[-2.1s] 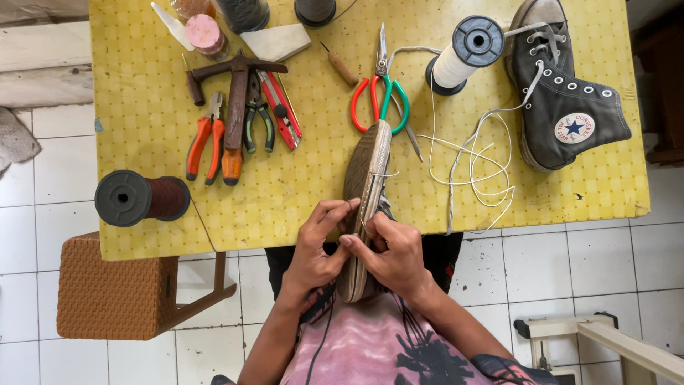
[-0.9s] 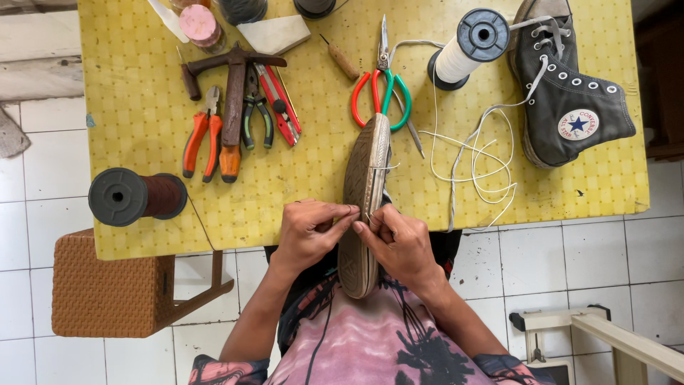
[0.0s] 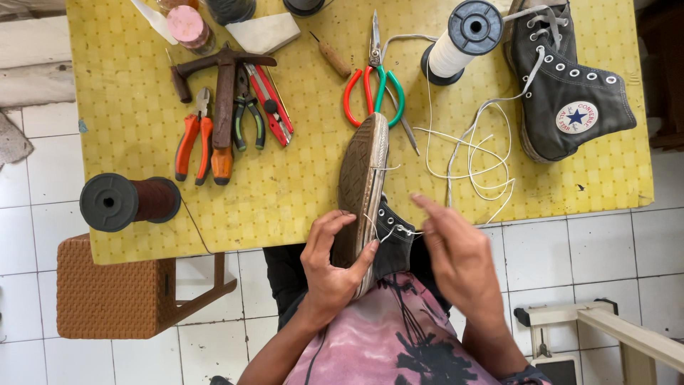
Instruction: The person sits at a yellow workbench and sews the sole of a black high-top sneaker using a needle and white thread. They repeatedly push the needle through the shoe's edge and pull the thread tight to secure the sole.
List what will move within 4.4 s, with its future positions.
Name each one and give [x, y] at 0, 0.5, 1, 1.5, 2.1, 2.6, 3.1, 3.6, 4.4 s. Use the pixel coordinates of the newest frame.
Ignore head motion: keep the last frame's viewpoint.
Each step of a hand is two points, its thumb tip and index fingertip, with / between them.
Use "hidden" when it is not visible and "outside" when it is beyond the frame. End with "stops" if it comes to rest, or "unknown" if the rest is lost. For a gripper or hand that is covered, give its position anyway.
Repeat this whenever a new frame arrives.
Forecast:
length of white sewing thread: [393, 230] [372, 217] [371, 216] [377, 216] hidden hidden hidden hidden hidden
left hand: [374, 240]/[354, 219] [372, 238]/[357, 220] [376, 236]/[358, 223] [378, 235]/[363, 223] [378, 235]/[368, 224] [378, 236]/[368, 226] [339, 215]/[343, 191] [353, 229]/[355, 238] [385, 233]/[378, 216]
right hand: [427, 228]/[412, 197] [385, 237]/[375, 220] [389, 231]/[373, 226] [386, 229]/[377, 229] [381, 220]/[358, 206] [376, 221]/[362, 209] [379, 216]/[391, 201] [396, 220]/[403, 227] [392, 218]/[391, 222]

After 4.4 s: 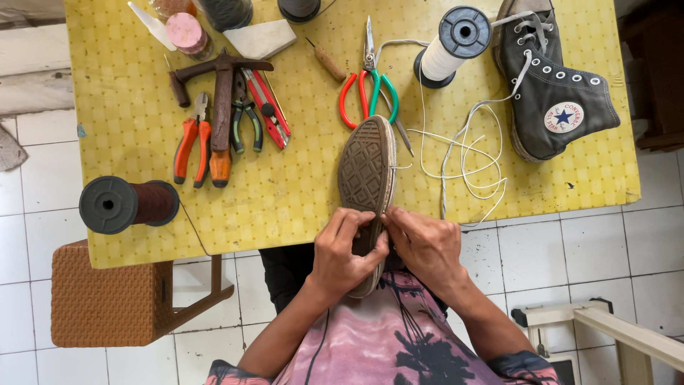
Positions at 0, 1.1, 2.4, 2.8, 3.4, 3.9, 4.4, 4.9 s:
stitching awl with metal hook needle: [384, 217] [405, 224] hidden hidden hidden hidden hidden hidden
length of white sewing thread: hidden [396, 220] [394, 233] [448, 235] [396, 227] [383, 218] [361, 213] [371, 212]
length of brown sewing thread: hidden hidden hidden hidden hidden [322, 198] [334, 220] hidden
left hand: [382, 230]/[375, 214] [369, 213]/[374, 205] [339, 216]/[354, 209] [342, 220]/[352, 211] [338, 218]/[348, 211] [281, 198]/[299, 184] [291, 220]/[296, 232] [364, 190]/[349, 192]
right hand: [388, 216]/[387, 219] [418, 215]/[409, 229] [411, 260]/[415, 261] [574, 286]/[582, 300] [401, 235]/[413, 215] [363, 224]/[392, 232] [352, 228]/[352, 212] [352, 223]/[369, 222]

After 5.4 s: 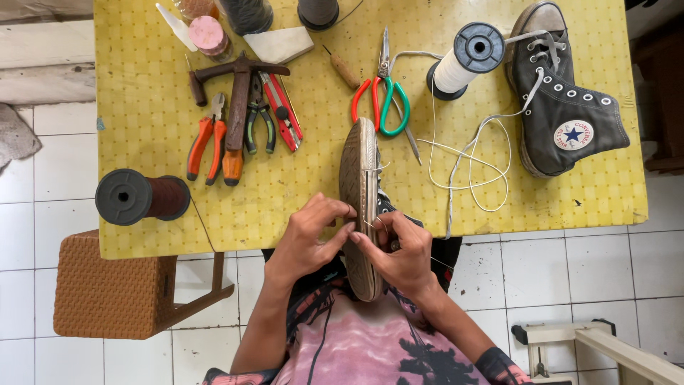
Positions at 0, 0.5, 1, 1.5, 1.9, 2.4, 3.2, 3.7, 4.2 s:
length of white sewing thread: [375, 221] [371, 222] [377, 222] [393, 223] [379, 222] [378, 222] [370, 222] [373, 221] hidden
left hand: [355, 221]/[353, 217] [353, 219]/[354, 220] [378, 253]/[345, 228] [381, 249]/[361, 230] [378, 249]/[360, 231] [380, 246]/[361, 231] [376, 246]/[357, 236] [378, 246]/[359, 235] [380, 246]/[363, 237]
right hand: [355, 233]/[376, 232] [355, 231]/[372, 226] [376, 229]/[375, 223] [398, 241]/[393, 224] [391, 237]/[382, 226] [386, 237]/[380, 228] [382, 229]/[370, 230] [385, 231]/[376, 234] [383, 229]/[365, 217]

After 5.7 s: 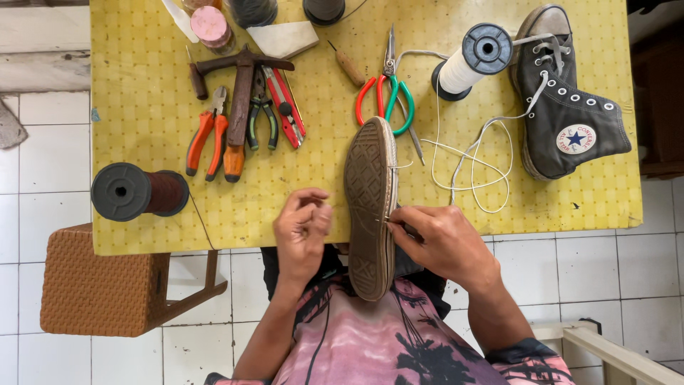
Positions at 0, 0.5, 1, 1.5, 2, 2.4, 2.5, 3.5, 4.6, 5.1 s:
stitching awl with metal hook needle: [393, 222] [391, 222] [390, 221] hidden hidden hidden hidden [415, 221] hidden hidden
length of white sewing thread: hidden hidden hidden hidden hidden hidden hidden [409, 219] [408, 219] [479, 208]
length of brown sewing thread: [351, 213] hidden hidden hidden hidden hidden hidden [374, 228] hidden hidden
left hand: [328, 204]/[330, 227] [371, 214]/[371, 211] [378, 215]/[378, 219] [373, 233]/[384, 230] [395, 242]/[390, 214] [396, 233]/[386, 203] [396, 231]/[382, 203] [351, 232]/[356, 240] [388, 216]/[384, 214] [376, 219]/[372, 216]
right hand: [393, 225]/[392, 225] [395, 225]/[397, 224] [404, 227]/[404, 226] [398, 223]/[398, 227] [401, 223]/[391, 221] [407, 223]/[394, 222] [412, 225]/[398, 227] [434, 215]/[428, 224] [415, 260]/[411, 226] [538, 231]/[566, 200]

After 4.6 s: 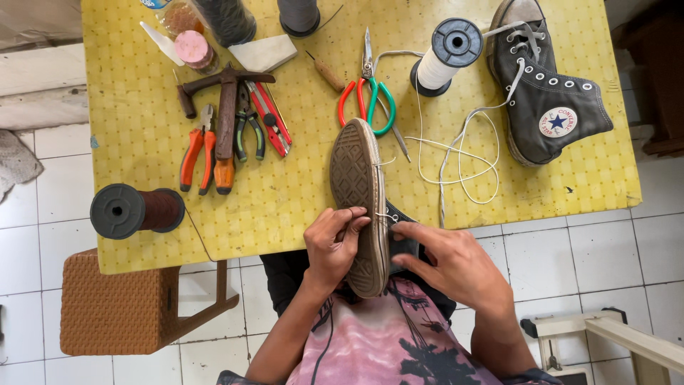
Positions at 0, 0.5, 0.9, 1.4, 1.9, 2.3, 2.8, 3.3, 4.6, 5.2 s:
black high-top sneaker with brown sole: [364, 209] [364, 211] [367, 210] [355, 209] [353, 205] stops
length of white sewing thread: [389, 216] [464, 200] [429, 208] [375, 219] [370, 234] [379, 218] [357, 228] hidden [368, 219] [361, 219]
length of brown sewing thread: hidden hidden hidden hidden [310, 204] [337, 211] hidden hidden [319, 216] [319, 216]
left hand: [369, 214]/[365, 213] [359, 218]/[356, 216] [366, 214]/[360, 212] [356, 218]/[350, 216] [274, 190]/[281, 209] [310, 210]/[325, 232] [339, 224]/[339, 221] [346, 215]/[339, 221] [374, 258]/[340, 230] [368, 251]/[347, 229]
right hand: [399, 255]/[393, 222] [525, 217]/[548, 184] unknown

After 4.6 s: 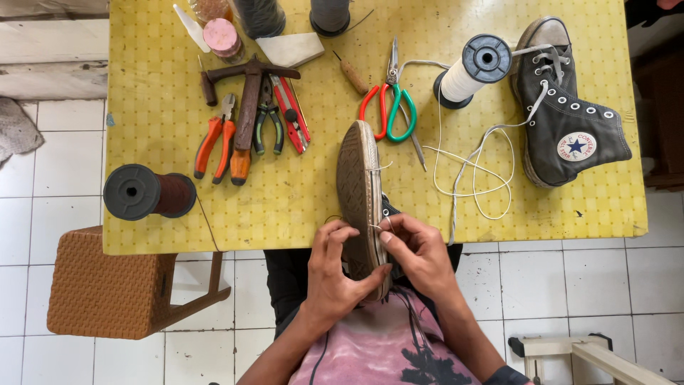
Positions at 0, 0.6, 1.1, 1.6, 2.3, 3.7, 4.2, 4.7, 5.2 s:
black high-top sneaker with brown sole: [362, 210] [367, 207] [367, 208] [363, 208] [363, 208] [369, 210] [371, 209] [375, 207] [377, 206]
stitching awl with metal hook needle: hidden hidden [380, 230] [375, 229] hidden [390, 224] [394, 222] [406, 221] [463, 235]
length of white sewing thread: [383, 225] [379, 224] [376, 226] [374, 226] hidden hidden hidden [403, 220] [429, 227]
length of brown sewing thread: [333, 218] [333, 218] [333, 218] [333, 218] hidden [369, 229] hidden hidden hidden
left hand: [386, 264]/[356, 233] [382, 256]/[363, 233] [379, 255]/[363, 234] [379, 254]/[363, 233] [380, 254]/[367, 236] [342, 229]/[348, 241] [386, 237]/[382, 230] [394, 236]/[384, 207] [395, 238]/[385, 214]
right hand: [382, 236]/[380, 231] [400, 250]/[388, 220] [390, 244]/[379, 231] [388, 245]/[376, 231] [388, 235]/[362, 220] [399, 227]/[398, 224] [398, 227]/[401, 223] [402, 225]/[413, 236] [453, 229]/[461, 230]

